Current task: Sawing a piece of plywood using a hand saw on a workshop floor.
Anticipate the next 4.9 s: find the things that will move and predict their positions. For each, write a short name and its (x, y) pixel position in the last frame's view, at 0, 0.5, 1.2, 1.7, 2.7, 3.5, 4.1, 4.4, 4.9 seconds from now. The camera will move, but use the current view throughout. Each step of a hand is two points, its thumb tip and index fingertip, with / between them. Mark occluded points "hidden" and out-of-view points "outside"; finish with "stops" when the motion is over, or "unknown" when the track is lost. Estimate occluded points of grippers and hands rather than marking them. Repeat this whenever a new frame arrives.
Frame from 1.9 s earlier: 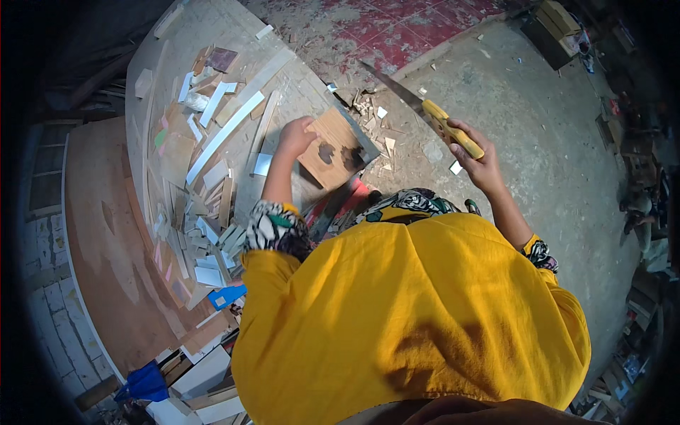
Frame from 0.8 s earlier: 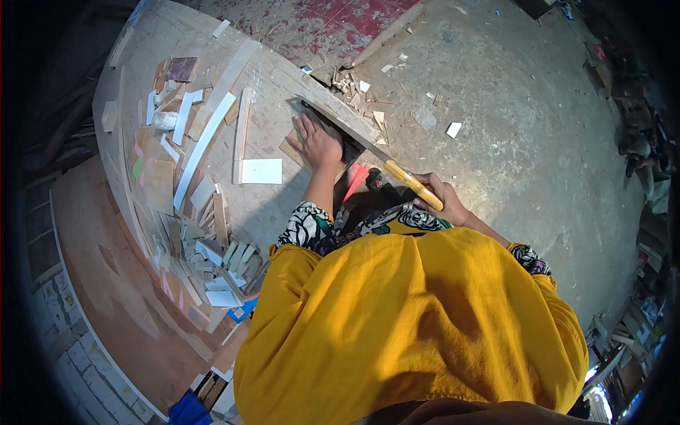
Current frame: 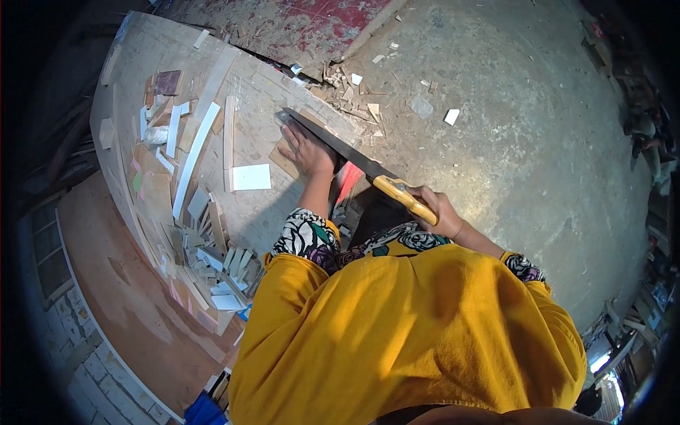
hand saw with yellow handle: (369, 169) (360, 164) (359, 162) (346, 151) (333, 139) (419, 103) (419, 119) (384, 118) (358, 103)
square plywood piece with dark stains: (305, 149) (302, 152) (303, 153) (304, 151) hidden (306, 149) (313, 125) (325, 128) (326, 123)
left hand: (319, 136)/(297, 119) (325, 135)/(300, 117) (328, 137)/(304, 116) (334, 138)/(306, 119) unknown
right hand: (413, 214)/(409, 194) (404, 208)/(400, 187) (400, 204)/(397, 186) (386, 193)/(385, 177) (373, 178)/(372, 161) (450, 146)/(456, 132) (448, 161)/(453, 142) (420, 160)/(424, 134) (388, 129)/(392, 109)

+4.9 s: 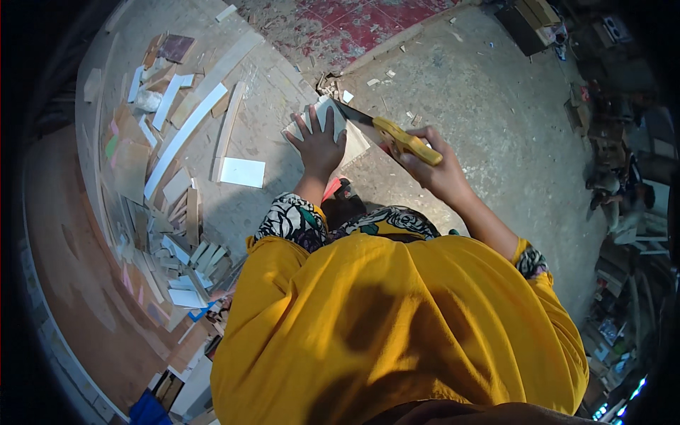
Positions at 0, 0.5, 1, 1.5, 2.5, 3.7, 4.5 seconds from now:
hand saw with yellow handle: (380, 127) (363, 119) (355, 117) (363, 119) (374, 130) (372, 134) (381, 137)
right hand: (402, 158)/(407, 141) (377, 142)/(386, 127) (362, 134)/(372, 118) (372, 135)/(380, 123) (384, 144)/(390, 133) (380, 160)/(392, 142) (387, 154)/(396, 143)

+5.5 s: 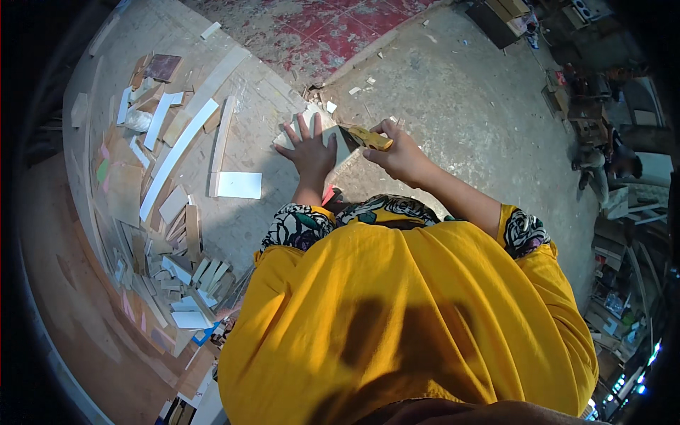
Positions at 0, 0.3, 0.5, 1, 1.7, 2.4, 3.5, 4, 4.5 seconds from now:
hand saw with yellow handle: (359, 136) (355, 138) (359, 137) (354, 141) (388, 151) (363, 75) (218, 104) stops
square plywood piece with dark stains: (316, 141) (310, 143) (311, 144) (309, 143) (313, 148) (307, 148) (299, 155) (276, 141) (274, 121)
left hand: (331, 137)/(314, 115) (326, 141)/(303, 122) (331, 141)/(303, 122) (329, 139)/(301, 120) (345, 146)/(327, 119) (353, 168)/(344, 146) (319, 166)/(274, 175) (285, 167)/(278, 151) (303, 158)/(289, 126)
right hand: (363, 151)/(373, 139) (361, 152)/(369, 136) (365, 158)/(375, 141) (357, 156)/(364, 140) (407, 164)/(410, 152) (390, 99)/(391, 84) (304, 122)/(301, 114) (298, 82)/(292, 79) (301, 68)/(311, 74)

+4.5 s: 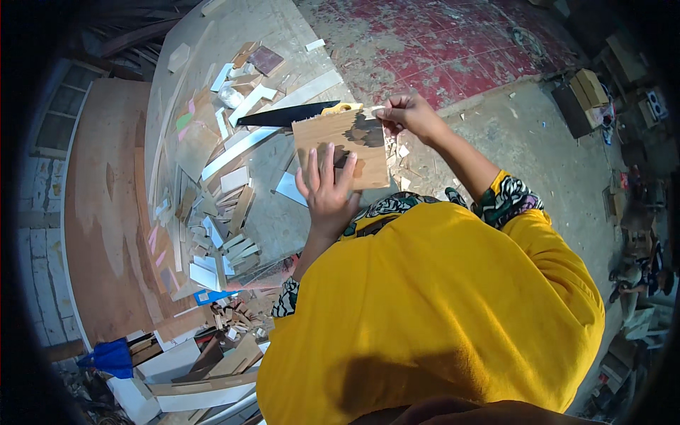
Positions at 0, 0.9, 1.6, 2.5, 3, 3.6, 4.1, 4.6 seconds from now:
hand saw with yellow handle: (297, 114) (297, 114) (297, 114) (301, 114) (428, 148) (393, 171) (405, 170) (403, 171)
square plywood piece with dark stains: (342, 149) (346, 172) (345, 185) (366, 196) (373, 180) stops
left hand: (355, 188)/(352, 157) (374, 207)/(343, 150) (321, 182)/(322, 178) (377, 213)/(354, 171) (394, 202)/(378, 160) (393, 206)/(383, 164) stops
right hand: (377, 112)/(383, 120) (352, 136)/(344, 137) (367, 149)/(368, 150) (347, 127)/(343, 124) (467, 177)/(468, 178) (416, 188)/(422, 192) (430, 184)/(429, 187) (426, 181)/(424, 182)

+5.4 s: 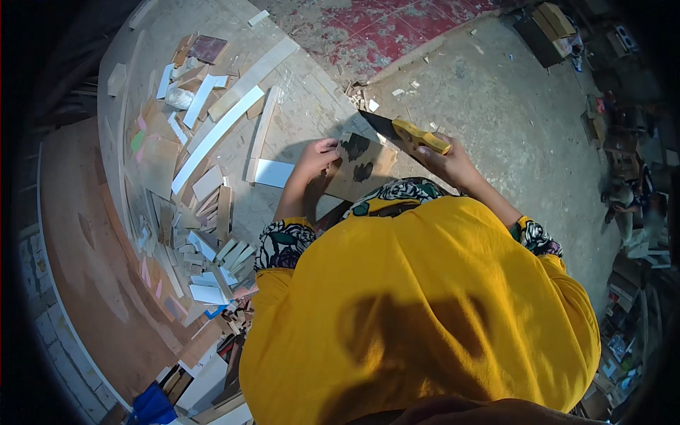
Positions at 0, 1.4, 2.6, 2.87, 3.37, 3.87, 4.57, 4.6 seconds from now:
hand saw with yellow handle: (402, 132) (312, 107) stops
square plywood piece with dark stains: (360, 167) (296, 153) (284, 163) (295, 154) (275, 204) (271, 117) (241, 178) (241, 177)
left hand: (338, 152)/(340, 142) (243, 153)/(235, 144) (261, 182)/(258, 176) (289, 179)/(289, 172) (269, 225)/(271, 218) (265, 219)/(270, 215) (240, 204)/(249, 199) (239, 203)/(246, 199)
right hand: (419, 148)/(418, 149) (285, 105)/(287, 107) (287, 125)/(297, 124) (310, 126)/(311, 128) (291, 182)/(301, 181) (289, 96)/(293, 100) (248, 148)/(255, 145) (249, 149)/(256, 145)

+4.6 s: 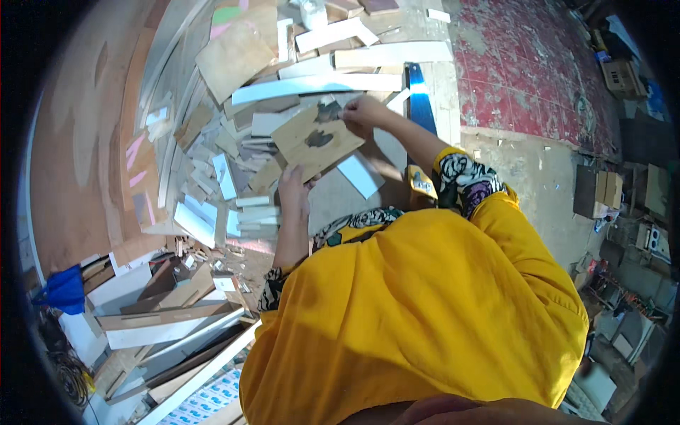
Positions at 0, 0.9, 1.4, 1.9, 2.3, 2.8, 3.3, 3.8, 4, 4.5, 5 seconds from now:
small pale rectangular wood block: (270, 123) (317, 105) (313, 117) stops
long wide white strip: (393, 53) (393, 53) (393, 53) (364, 59) (360, 64) (353, 55) (348, 53) (342, 50) stops
long narrow white strip: (317, 83) (317, 83) (317, 83) (317, 83) (317, 83) (317, 83) (317, 83) (310, 85) (310, 85) (297, 82) (296, 77)
left hand: (299, 162)/(306, 161) (311, 167)/(315, 163) (318, 171)/(321, 168) (318, 171)/(323, 168) (319, 170)/(324, 168) (319, 168)/(323, 166) (319, 168)/(324, 166) (320, 166)/(325, 164) (319, 164)/(324, 162) (320, 165)/(326, 167) (320, 167)/(325, 169)
right hand: (341, 118)/(347, 118) (338, 121)/(332, 100) (340, 128)/(331, 110) (381, 59)/(373, 48) (371, 77)/(363, 62) (358, 74)/(351, 47) (359, 75)/(357, 49) (359, 81)/(347, 71) (363, 86)/(350, 75) (342, 82)/(330, 71) (320, 137)/(314, 110)

